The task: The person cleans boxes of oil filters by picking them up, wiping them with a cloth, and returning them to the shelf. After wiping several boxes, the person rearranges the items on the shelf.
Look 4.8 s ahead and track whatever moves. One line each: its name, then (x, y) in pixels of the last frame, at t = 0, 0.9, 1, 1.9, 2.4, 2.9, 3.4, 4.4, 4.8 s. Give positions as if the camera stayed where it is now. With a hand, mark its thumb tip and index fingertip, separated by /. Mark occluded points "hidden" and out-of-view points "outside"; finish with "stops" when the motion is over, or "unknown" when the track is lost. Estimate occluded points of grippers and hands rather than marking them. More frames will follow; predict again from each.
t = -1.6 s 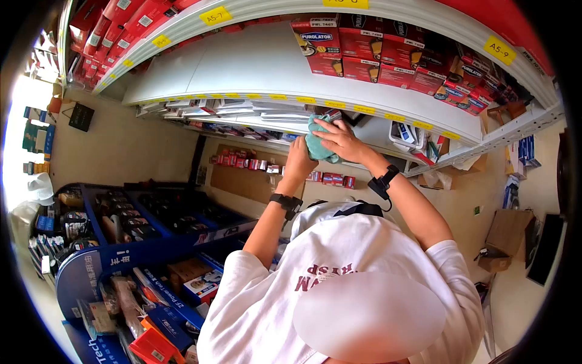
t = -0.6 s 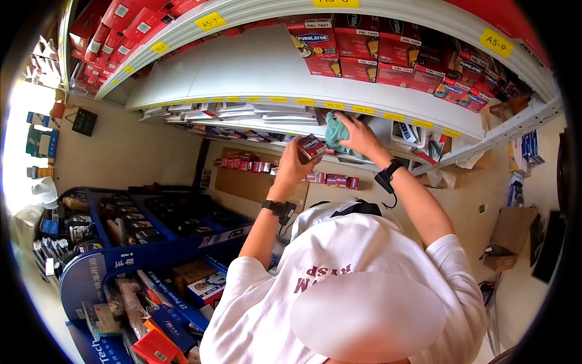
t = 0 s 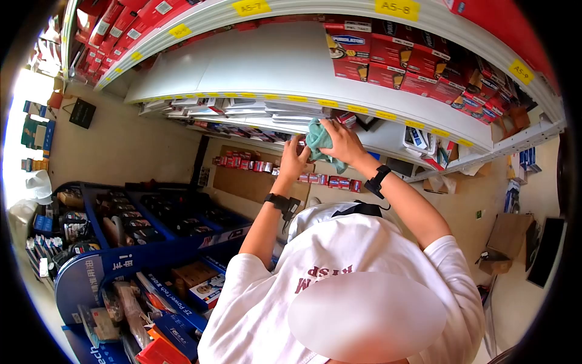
teal cleaning cloth: (319, 141) (285, 134) (281, 135) (262, 145) (270, 140) (278, 144) (286, 141) (328, 162) (347, 169)
small red oil filter box: (306, 150) (266, 148) (263, 147) (247, 146) (241, 147) (261, 150) (268, 153) (283, 130) (276, 92)
left hand: (310, 145)/(303, 133) (256, 138)/(262, 134) (249, 138)/(256, 131) (242, 138)/(243, 131) (232, 137)/(241, 131) (262, 147)/(260, 138) (267, 150)/(266, 140) (291, 140)/(281, 121) (289, 97)/(274, 82)
right hand: (322, 147)/(321, 119) (286, 142)/(280, 119) (281, 142)/(278, 117) (262, 151)/(256, 128) (269, 144)/(264, 122) (275, 146)/(273, 125) (287, 150)/(280, 129) (331, 168)/(324, 148) (349, 172)/(341, 152)

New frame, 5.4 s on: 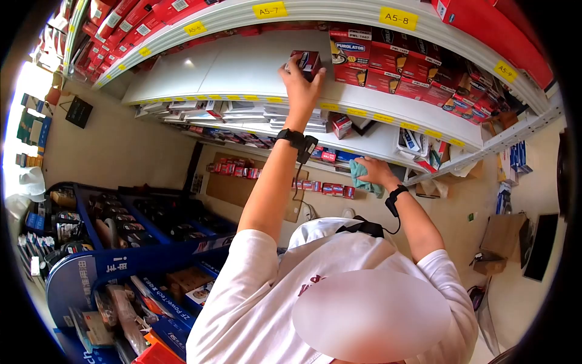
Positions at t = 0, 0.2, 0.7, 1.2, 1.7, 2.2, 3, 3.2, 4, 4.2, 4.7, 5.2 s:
teal cleaning cloth: (362, 176) (365, 178) (369, 178) (375, 182) (375, 181) (379, 184) (391, 193) (383, 179) (345, 164) (350, 164) (339, 159) (344, 158)
small red oil filter box: (306, 66) (318, 62) stops
small red oil filter box: (341, 126) (341, 126) (341, 126) (341, 126) (341, 126) (341, 126) (347, 134) (344, 149) (326, 153) (326, 153) (326, 154) (323, 167)
left hand: (321, 70)/(297, 53) (325, 78)/(316, 47) (309, 111)/(311, 95) (321, 75)/(314, 55) (320, 74)/(316, 55) (336, 130)/(330, 136) (352, 139)/(338, 123) (344, 155)/(335, 134) (329, 156)/(322, 135) (322, 146)/(318, 128) (319, 139)/(319, 131) (320, 151)/(316, 143)
right hand: (360, 177)/(356, 158) (363, 179)/(360, 160) (366, 179)/(366, 160) (373, 183)/(371, 164) (374, 182)/(372, 164) (377, 184)/(376, 167) (390, 196)/(392, 179) (384, 181)/(386, 162) (352, 172)/(341, 157) (353, 172)/(345, 156) (343, 166)/(337, 150) (346, 166)/(339, 148)

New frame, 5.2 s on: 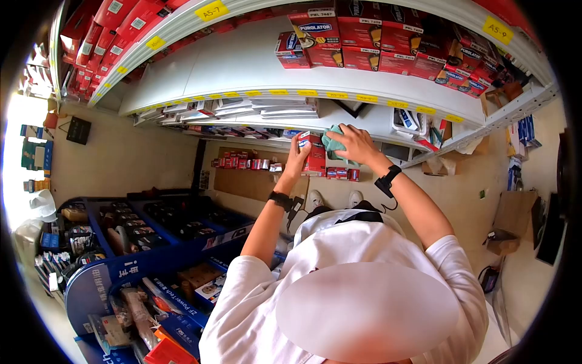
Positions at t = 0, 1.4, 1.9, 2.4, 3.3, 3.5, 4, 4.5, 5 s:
teal cleaning cloth: (334, 144) (262, 146) (254, 148) (255, 139) (292, 153) (315, 155) (347, 164) (366, 170) (375, 175)
small red oil filter box: (313, 155) (247, 145) (238, 146) (248, 146) (193, 132) (174, 123) (177, 71) (254, 25) (283, 28)
left hand: (307, 139)/(304, 130) (234, 133)/(241, 125) (228, 135)/(233, 131) (233, 136)/(237, 129) (199, 131)/(185, 126) (183, 124)/(168, 120) (189, 70)/(171, 65) (269, 24)/(243, 16) (299, 42)/(255, 15)
right hand: (338, 152)/(327, 134) (268, 154)/(255, 140) (259, 153)/(246, 139) (257, 144)/(248, 130) (292, 153)/(284, 143) (311, 155)/(305, 142) (340, 161)/(338, 147) (360, 166)/(357, 152) (369, 171)/(367, 156)

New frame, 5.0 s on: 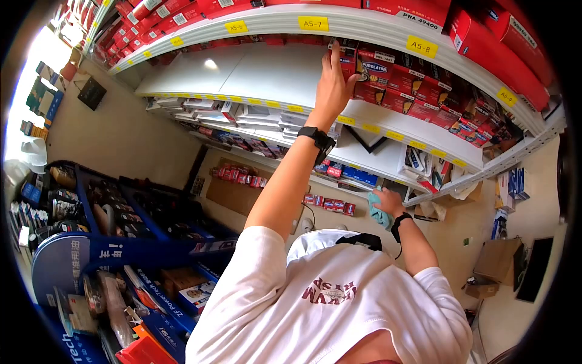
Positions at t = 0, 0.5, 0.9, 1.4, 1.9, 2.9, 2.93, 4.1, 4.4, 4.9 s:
teal cleaning cloth: (377, 208) (367, 204) (362, 181) (372, 169) (379, 168) (392, 157) stops
left hand: (356, 75)/(332, 40) (359, 76)/(316, 42) (313, 110)/(305, 95) (290, 174)/(291, 163) (289, 185)/(290, 174) (299, 213)/(297, 211) (300, 214)/(298, 211) (331, 232)/(331, 229) (335, 221)/(335, 220) (335, 214)/(336, 216)
right hand: (374, 203)/(374, 190) (364, 200)/(362, 186) (364, 183)/(359, 169) (372, 163)/(365, 150) (378, 151)/(371, 139) (358, 190)/(353, 189) (358, 191)/(353, 191) (352, 207)/(354, 207) (350, 201)/(351, 201) (342, 193)/(345, 197)

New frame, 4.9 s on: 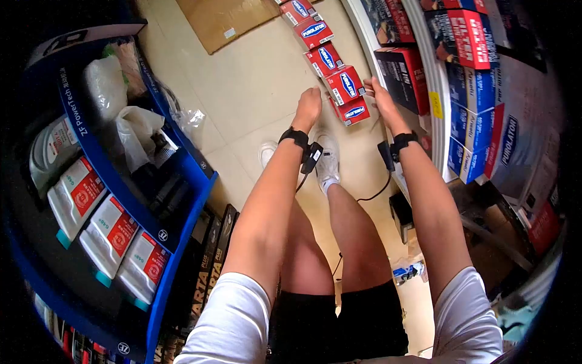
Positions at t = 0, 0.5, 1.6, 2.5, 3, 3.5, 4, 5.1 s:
red Purolator filter box: (354, 112) (352, 113) (351, 195) hidden hidden hidden hidden hidden
red Purolator filter boxes: (346, 86) (344, 86) (363, 146) hidden hidden hidden hidden hidden
left hand: (319, 86)/(315, 89) (322, 75)/(335, 83) (303, 99)/(341, 109) unknown
right hand: (372, 73)/(363, 79) (351, 75)/(342, 79) (363, 112)/(342, 112) unknown

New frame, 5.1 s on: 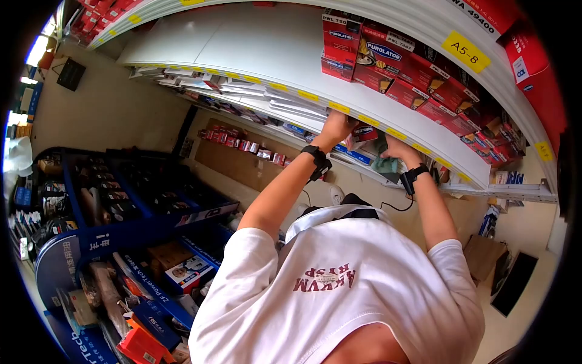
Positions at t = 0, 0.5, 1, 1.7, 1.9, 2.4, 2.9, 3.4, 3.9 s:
teal cleaning cloth: (386, 160) (386, 160) (386, 160) (379, 152) (379, 154) (374, 155) (340, 161) (289, 166) (275, 168)
red Purolator filter box: (365, 132) (365, 132) (365, 132) (362, 135) (363, 139) (350, 155) (320, 166) (285, 179) (274, 178)
left hand: (359, 117)/(358, 102) (354, 114)/(352, 104) (353, 113)/(349, 103) (360, 149)/(349, 123) (361, 151)/(349, 122) (351, 167)/(337, 136) (323, 176)/(311, 148) (290, 174)/(281, 156) (283, 176)/(275, 156)
right hand: (382, 150)/(384, 129) (387, 129)/(387, 122) (389, 136)/(392, 129) (385, 144)/(378, 129) (384, 147)/(378, 134) (379, 155)/(377, 146) (345, 169)/(338, 158) (306, 177)/(287, 165) (284, 182)/(275, 164)

